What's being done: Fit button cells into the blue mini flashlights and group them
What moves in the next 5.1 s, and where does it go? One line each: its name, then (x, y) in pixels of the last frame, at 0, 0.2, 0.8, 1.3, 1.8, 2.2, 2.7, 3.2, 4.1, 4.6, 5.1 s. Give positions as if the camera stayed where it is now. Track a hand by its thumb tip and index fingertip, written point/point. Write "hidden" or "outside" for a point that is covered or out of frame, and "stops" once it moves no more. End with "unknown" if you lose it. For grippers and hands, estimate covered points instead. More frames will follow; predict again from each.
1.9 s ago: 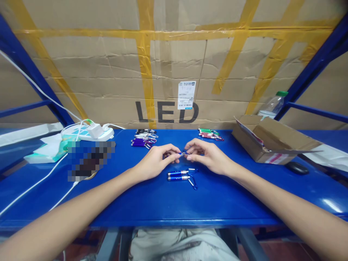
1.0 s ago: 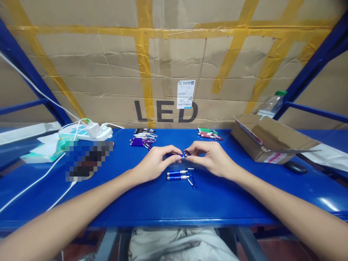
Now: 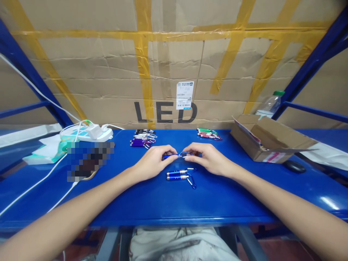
blue mini flashlight: (173, 156) (174, 159) (174, 165) (172, 161) (172, 160) (173, 159) hidden hidden hidden hidden hidden
bunch of blue mini flashlights: (177, 175) (177, 175) (176, 169) (173, 164) (173, 164) (174, 163) (172, 163) (173, 163) stops
left hand: (179, 156)/(178, 156) (180, 159)/(178, 160) (180, 174)/(179, 165) (176, 168)/(174, 161) (177, 169)/(175, 160) (177, 169)/(176, 160) (176, 169)/(173, 160) (176, 167)/(172, 160) (176, 169)/(173, 159) (173, 166)/(173, 158) (172, 166)/(173, 156)
right hand: (184, 157)/(183, 155) (185, 158)/(180, 158) (187, 169)/(188, 162) (190, 165)/(188, 163) (185, 168)/(186, 162) (186, 164)/(188, 164) (184, 165)/(184, 163) (180, 174)/(184, 162) (183, 162)/(183, 164) (183, 166)/(184, 160) (183, 165)/(184, 159)

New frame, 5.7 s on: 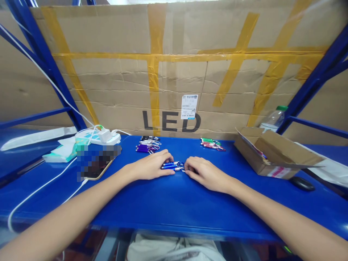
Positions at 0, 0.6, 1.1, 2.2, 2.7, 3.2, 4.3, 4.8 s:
right hand: (187, 171)/(188, 174) (184, 171)/(182, 167) (184, 170)/(183, 167) (182, 170)/(180, 164) (182, 169)/(180, 165) (182, 169)/(180, 165) (183, 168)/(184, 167) (183, 167)/(185, 168)

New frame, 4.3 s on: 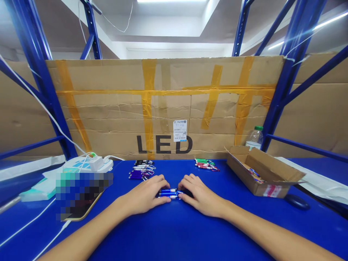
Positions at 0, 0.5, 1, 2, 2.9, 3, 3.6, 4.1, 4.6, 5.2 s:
bunch of blue mini flashlights: (169, 194) (169, 193) (169, 194) (169, 194) (167, 198) (168, 198) (168, 198) (168, 198) (158, 195) (147, 196)
left hand: (169, 199)/(169, 191) (169, 199)/(170, 191) (170, 199)/(170, 191) (170, 200)/(170, 192) (170, 203)/(170, 193) (170, 203)/(170, 192) (170, 202)/(170, 192) (170, 203)/(171, 191) (159, 198)/(160, 191) (142, 200)/(146, 192)

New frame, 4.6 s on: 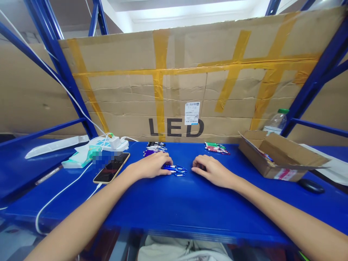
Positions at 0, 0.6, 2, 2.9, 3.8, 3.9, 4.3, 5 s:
bunch of blue mini flashlights: (171, 169) (161, 170) (148, 160) stops
bunch of red mini flashlights: (216, 150) (216, 150) (215, 150) (188, 179) (187, 174) (187, 174) (186, 172) (187, 170)
left hand: (172, 173)/(172, 167) (157, 173)/(159, 168) (180, 167)/(185, 162) (185, 182)/(183, 172) (191, 187)/(188, 170) (190, 187)/(187, 172) (184, 175)/(185, 168) (184, 173)/(184, 169)
right hand: (192, 168)/(194, 169) (192, 169)/(196, 172) (215, 153)/(211, 148) (190, 186)/(186, 174) (193, 177)/(196, 173) (193, 176)/(197, 174) (197, 169)/(205, 172) (194, 175)/(193, 169)

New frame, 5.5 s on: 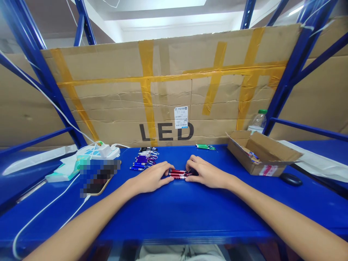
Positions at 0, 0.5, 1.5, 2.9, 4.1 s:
right hand: (185, 179)/(188, 173) (186, 180)/(188, 171) (186, 179)/(184, 172) (187, 174)/(191, 174) (181, 182)/(183, 181)

